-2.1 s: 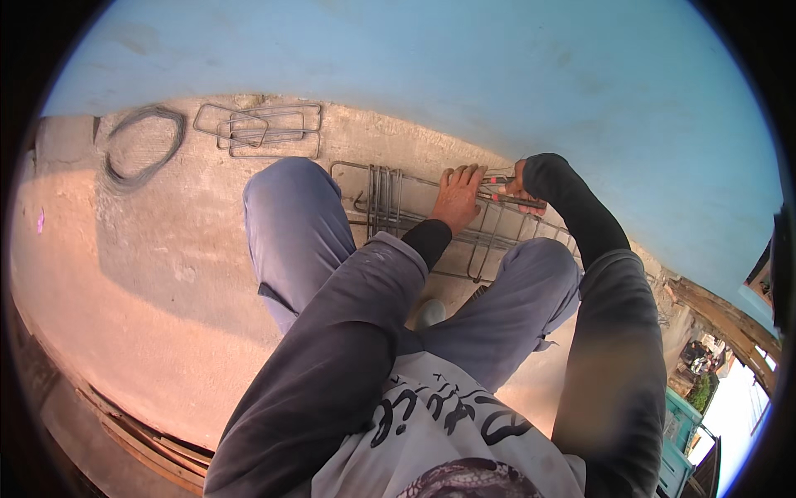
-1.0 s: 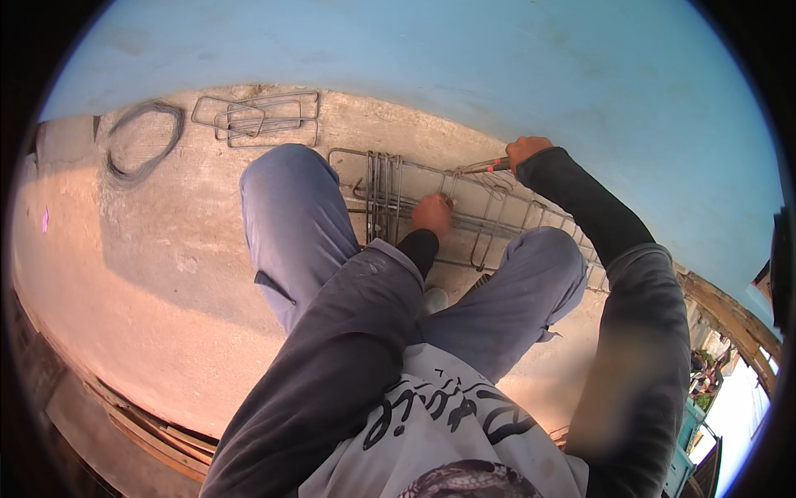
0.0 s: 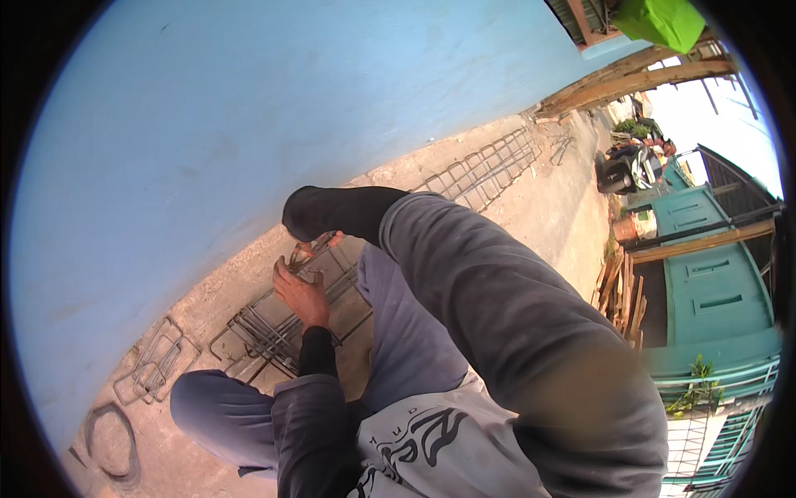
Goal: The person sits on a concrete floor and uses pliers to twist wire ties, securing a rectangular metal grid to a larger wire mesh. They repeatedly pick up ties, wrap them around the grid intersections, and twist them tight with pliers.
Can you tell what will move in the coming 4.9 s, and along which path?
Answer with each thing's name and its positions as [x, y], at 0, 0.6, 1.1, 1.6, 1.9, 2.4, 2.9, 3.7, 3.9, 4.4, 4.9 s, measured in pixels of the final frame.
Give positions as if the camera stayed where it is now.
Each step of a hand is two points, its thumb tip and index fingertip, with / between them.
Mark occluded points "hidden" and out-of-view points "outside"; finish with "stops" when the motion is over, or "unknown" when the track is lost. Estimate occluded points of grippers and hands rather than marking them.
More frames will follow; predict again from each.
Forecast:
red and black handled pliers: [311, 253] [363, 242] [277, 269] [296, 285] [301, 276] [328, 236] [362, 222] stops
thin tie wire: [310, 274] [310, 274] [310, 274] [310, 274] [310, 274] [309, 265] [322, 258] [318, 264] [323, 264] [325, 251] [318, 251]
left hand: [317, 271]/[284, 259] [307, 266]/[293, 254] [296, 289]/[279, 263] [322, 270]/[318, 253] [277, 252]/[275, 263] [306, 259]/[312, 255] [309, 249]/[314, 248] [312, 274]/[317, 275] [318, 277]/[322, 279] [313, 253]/[319, 253] [279, 237]/[285, 234]
right hand: [301, 254]/[307, 243] [302, 250]/[301, 232] [318, 236]/[323, 227] [346, 258]/[346, 242] [350, 256]/[354, 259] [352, 246]/[355, 240] [345, 247]/[328, 241] [345, 277]/[329, 279] [348, 289]/[339, 291] [339, 256]/[325, 254] [323, 248]/[323, 248]

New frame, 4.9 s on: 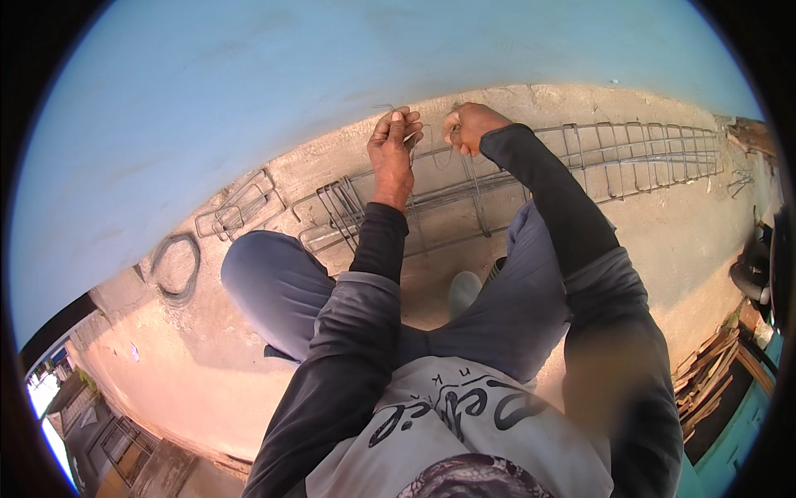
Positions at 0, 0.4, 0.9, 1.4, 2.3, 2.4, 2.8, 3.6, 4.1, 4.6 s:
thin tie wire: [430, 142] [387, 155] [367, 134] [360, 135] [257, 216] [258, 201] [277, 193] [381, 126] [497, 268] [429, 285]
left hand: [396, 112]/[405, 111] [339, 139]/[349, 134] [298, 149]/[304, 141] [318, 160]/[326, 152] [231, 257]/[231, 247] [231, 267]/[227, 258] [215, 230]/[214, 220] [359, 108]/[371, 105] [429, 248]/[418, 244] [425, 243]/[417, 247]
right hand: [448, 139]/[448, 139] [416, 172]/[412, 171] [415, 104]/[431, 93] [388, 102]/[376, 113] [251, 147]/[252, 155] [266, 125]/[269, 130] [302, 168]/[304, 171] [384, 144]/[380, 144] [492, 198]/[477, 199] [454, 230]/[449, 224]

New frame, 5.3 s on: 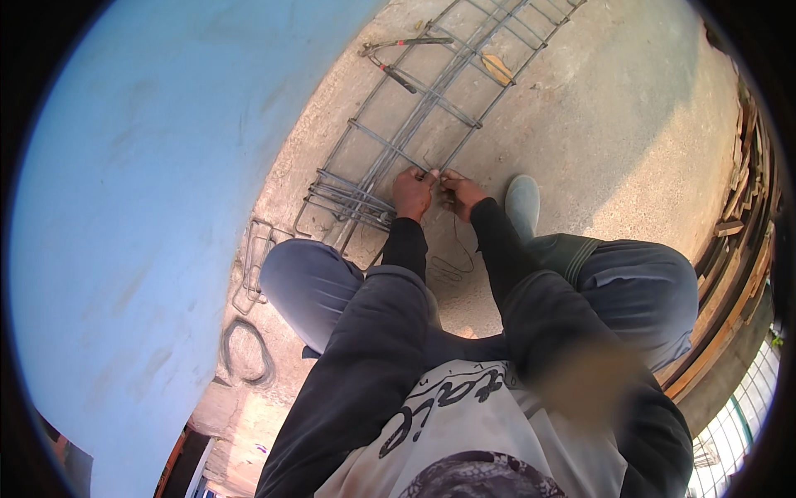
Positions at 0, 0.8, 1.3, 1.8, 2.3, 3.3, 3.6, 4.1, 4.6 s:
thin tie wire: [455, 230] [451, 235] [445, 188] [445, 191] [441, 184] [440, 179] [441, 180] [446, 181] [449, 185]
left hand: [438, 173]/[427, 182] [431, 159]/[426, 163] [443, 175]/[440, 177] [439, 185]/[436, 188] [439, 191]/[427, 188] [431, 172]/[425, 170] [430, 173]/[428, 169] [437, 181]/[437, 176] [438, 184]/[436, 172]

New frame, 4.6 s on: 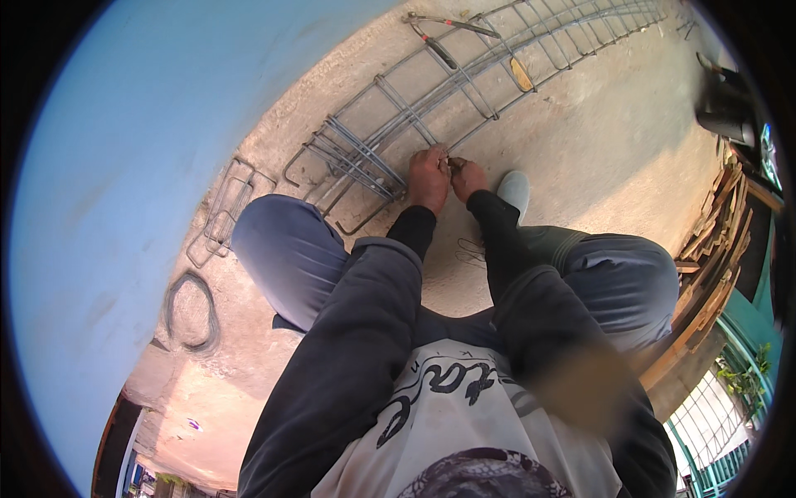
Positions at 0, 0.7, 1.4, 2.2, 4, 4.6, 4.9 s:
red and black handled pliers: [438, 31] [438, 31] [438, 31] [438, 31] [502, 127] [482, 156] [481, 159]
thin tie wire: [449, 166] [449, 151] [467, 164] [467, 164] [467, 164] [464, 174] [465, 175]
left hand: [444, 161]/[445, 149] [448, 158]/[441, 147] [424, 90]/[425, 75] unknown
right hand: [450, 167]/[448, 164] [457, 144]/[455, 143] [472, 123]/[469, 117] outside [528, 147]/[508, 131] [517, 165]/[493, 150] [509, 170]/[491, 152]

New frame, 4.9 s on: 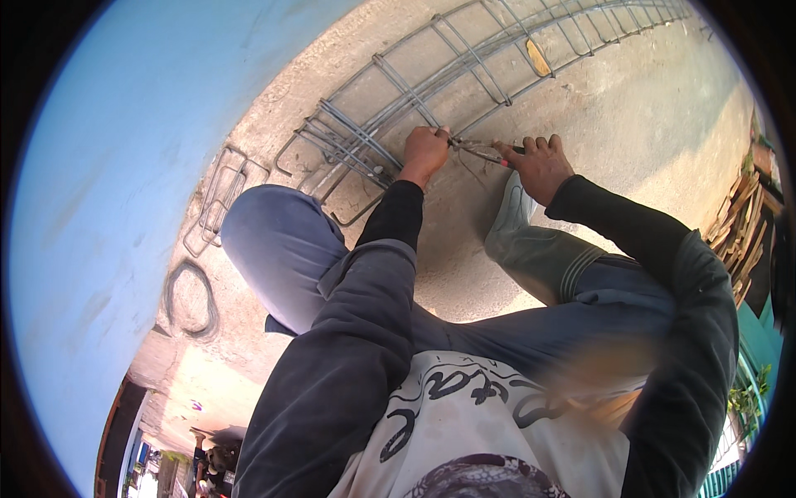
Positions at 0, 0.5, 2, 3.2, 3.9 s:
red and black handled pliers: [488, 151] [489, 158] [496, 180] [498, 166] [497, 177]
thin tie wire: [469, 168] [457, 173] [453, 148] [461, 151] [537, 161]
left hand: [446, 130]/[441, 146] [450, 132]/[443, 145] [480, 133]/[488, 137] [454, 131]/[441, 142] [467, 133]/[482, 141]
right hand: [518, 164]/[500, 142] [515, 172]/[510, 156] [509, 189]/[517, 205] [524, 187]/[522, 169] [507, 185]/[506, 205]

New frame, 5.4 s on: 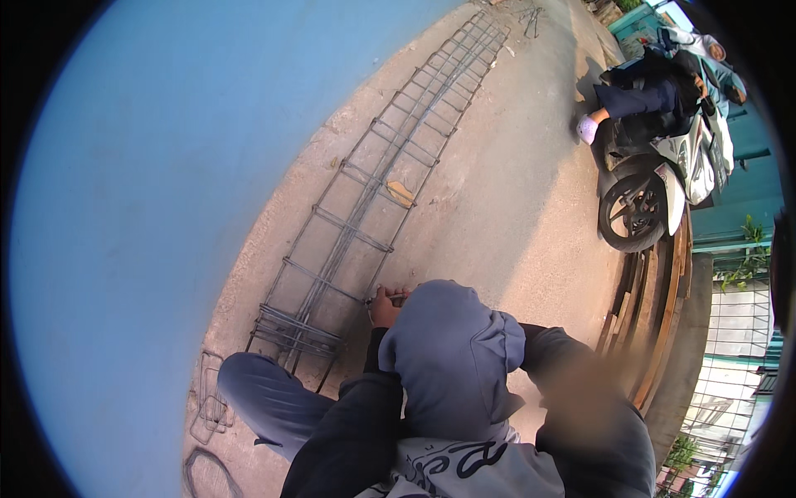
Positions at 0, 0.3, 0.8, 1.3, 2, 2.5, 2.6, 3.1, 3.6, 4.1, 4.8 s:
red and black handled pliers: [396, 300] [386, 311] [394, 309] [384, 319] [391, 322] stops
thin tie wire: hidden hidden hidden hidden [405, 295] [401, 284] [395, 275] [396, 278] [403, 296] [393, 302] [391, 310]
left hand: [382, 284]/[392, 294] [389, 288]/[394, 293] [388, 287]/[396, 292] [396, 295]/[408, 295] [394, 283]/[404, 278] [387, 274]/[397, 269] [394, 278]/[401, 272] [403, 292]/[403, 278] [325, 286]/[324, 281] [330, 272]/[326, 268] [336, 282]/[333, 281]
right hand: [446, 321]/[444, 318] [453, 320]/[450, 317] [452, 323]/[450, 319] [450, 320]/[447, 315] [438, 296]/[433, 288] [399, 275]/[396, 274] [396, 256]/[389, 258] [379, 240]/[373, 243] [375, 260]/[371, 261] [345, 271]/[344, 273] [342, 286]/[340, 279]

